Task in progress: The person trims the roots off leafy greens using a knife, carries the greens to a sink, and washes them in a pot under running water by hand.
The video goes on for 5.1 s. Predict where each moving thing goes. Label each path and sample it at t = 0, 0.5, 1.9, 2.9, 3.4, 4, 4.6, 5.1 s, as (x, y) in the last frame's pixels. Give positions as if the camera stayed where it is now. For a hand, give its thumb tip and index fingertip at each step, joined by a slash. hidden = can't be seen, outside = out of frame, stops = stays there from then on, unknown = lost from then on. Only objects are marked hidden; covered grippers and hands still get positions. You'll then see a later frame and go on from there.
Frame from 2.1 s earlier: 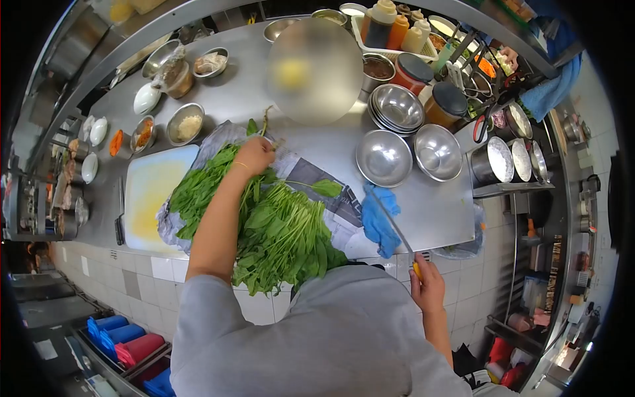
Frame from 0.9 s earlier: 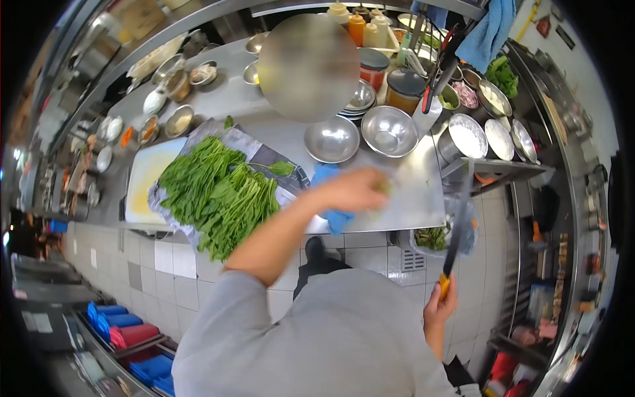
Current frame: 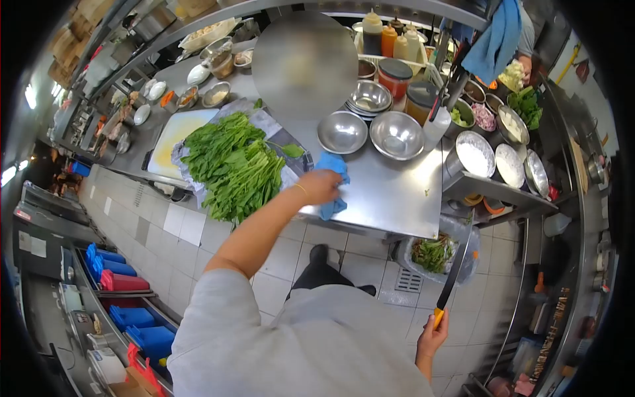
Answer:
long knife with yellow handle: (453, 273) (437, 257) (466, 297) (443, 311) (410, 261) (343, 186) (349, 185) (349, 185)
blue cleaning cloth: (332, 185) (329, 184) (418, 200) (438, 250) (397, 190) stops
left hand: (332, 191)/(337, 183) (269, 125)/(269, 128) (426, 204)/(427, 189) (458, 236)/(456, 238) (378, 217)/(366, 188) (223, 182)/(207, 168) (230, 130)/(222, 128) (235, 161)/(234, 143)
right hand: (434, 315)/(445, 305) (410, 299)/(423, 292) (444, 332)/(458, 325) (435, 357)/(445, 351) (430, 306)/(434, 294) (349, 211)/(349, 195) (240, 180)/(256, 186) (230, 166)/(241, 172)

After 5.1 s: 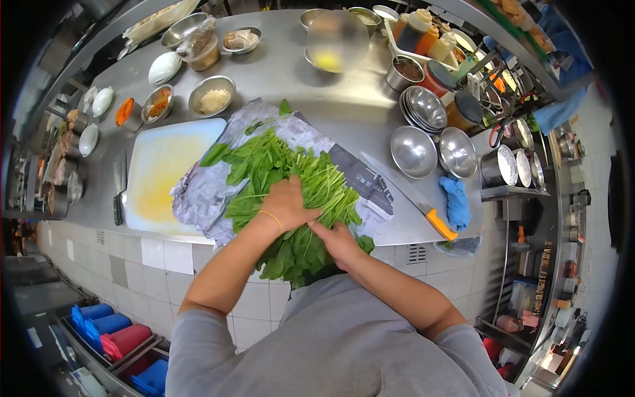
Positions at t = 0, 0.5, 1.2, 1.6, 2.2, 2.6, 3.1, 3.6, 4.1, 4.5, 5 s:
bunch of leafy greens: (291, 198) (286, 204) (291, 208) (301, 211) (353, 189) (505, 246) (534, 266) (560, 256) (566, 234) (564, 215) (564, 165)
newspaper sheet: (303, 154) (303, 154) (324, 163) (314, 169) (381, 148) (515, 223) (540, 246) (565, 249) (568, 218) (563, 199) (560, 148)
left hand: (318, 212)/(294, 180) (254, 155)/(220, 129) (277, 191)/(252, 155) (309, 213)/(273, 167) (372, 228)/(349, 178) (515, 290)/(517, 242) (543, 285)/(546, 244) (566, 264)/(567, 232) (573, 245)/(572, 217) (572, 228)/(570, 203) (575, 174)/(568, 151)
right hand: (310, 220)/(315, 219) (335, 241)/(345, 230) (312, 224)/(328, 212) (310, 195)/(332, 193) (380, 212)/(414, 187) (524, 275)/(521, 262) (548, 277)/(546, 273) (570, 260)/(568, 263) (575, 239)/(574, 238) (575, 222)/(574, 216) (573, 168)/(572, 163)

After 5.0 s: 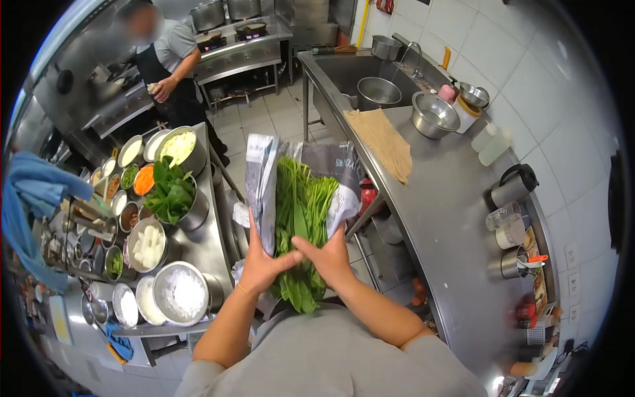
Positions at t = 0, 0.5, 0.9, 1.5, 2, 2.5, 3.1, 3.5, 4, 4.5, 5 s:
bunch of leafy greens: (301, 228) (312, 116) (309, 75) (328, 43) (354, 60) (372, 84) (376, 68) (377, 79) (380, 79) (383, 98) (383, 100)
newspaper sheet: (301, 184) (314, 87) (310, 58) (332, 33) (343, 50) (356, 67) (347, 59) (344, 57) (347, 53) stops
left hand: (301, 256)/(257, 205) (285, 108)/(279, 109) (295, 72)/(305, 77) (327, 42)/(335, 49) (340, 49)/(346, 58) (350, 67)/(353, 71) (344, 56)/(354, 64) (342, 55)/(350, 58) (344, 49)/(357, 55) (339, 50)/(352, 59) (339, 52)/(350, 56)
right hand: (295, 239)/(325, 206) (317, 106)/(332, 98) (314, 67)/(324, 62) (334, 39)/(361, 40) (357, 50)/(366, 57) (384, 85)/(383, 86) (369, 65)/(380, 64) (360, 69)/(371, 70) (361, 73)/(363, 67) (381, 94)/(382, 94) (365, 66)/(368, 68)

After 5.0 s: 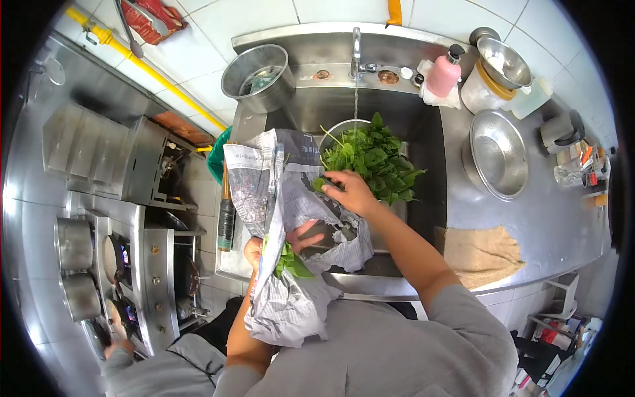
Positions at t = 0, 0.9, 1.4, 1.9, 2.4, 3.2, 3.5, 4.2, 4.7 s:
newspaper sheet: (293, 228) (290, 238) (271, 254) (252, 286) (240, 298) (232, 294) (232, 294) (233, 288) (244, 270)
left hand: (293, 249)/(312, 223) (265, 254)/(276, 234) (246, 258)/(259, 240) (228, 264)/(243, 248) (217, 275)/(228, 257) (215, 279)/(224, 260) (216, 280)/(225, 261) (220, 288)/(225, 269) (225, 283)/(231, 264)
right hand: (328, 184)/(328, 172) (320, 187)/(328, 183) (276, 209)/(277, 200) (245, 263)/(220, 238) (248, 255)/(209, 244) (242, 257)/(218, 245) (252, 259)/(234, 245) (242, 207)/(235, 212) (347, 180)/(359, 149)

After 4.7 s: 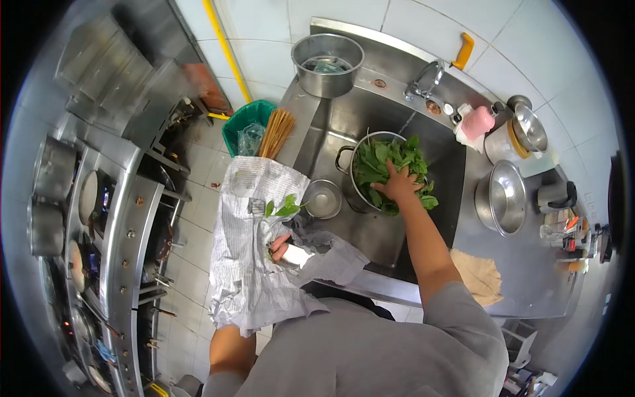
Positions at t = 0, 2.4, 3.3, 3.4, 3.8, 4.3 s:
bunch of leafy greens: (392, 173) (389, 176) (389, 176) (389, 173) (368, 172) (370, 172)
newspaper sheet: (268, 243) (253, 143) hidden hidden hidden hidden
left hand: (242, 252)/(250, 234) (249, 171)/(248, 158) (397, 146)/(372, 140) (398, 156)/(365, 151) (384, 178)/(370, 173) (364, 167)/(365, 162)
right hand: (380, 184)/(397, 160) (388, 264)/(400, 255) (458, 282)/(475, 277) (467, 280)/(484, 276) stops

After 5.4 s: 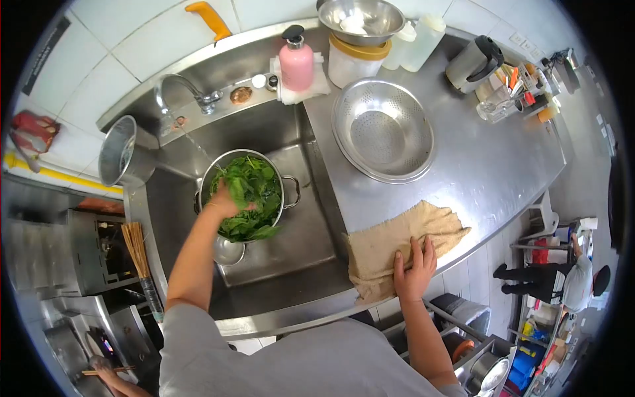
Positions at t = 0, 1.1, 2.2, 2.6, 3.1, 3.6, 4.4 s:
left hand: (253, 207)/(249, 187) (251, 208)/(247, 200) (232, 192)/(230, 190) (266, 186)/(251, 170) (265, 190)/(255, 187) (260, 189)/(260, 185) (266, 209)/(233, 183)

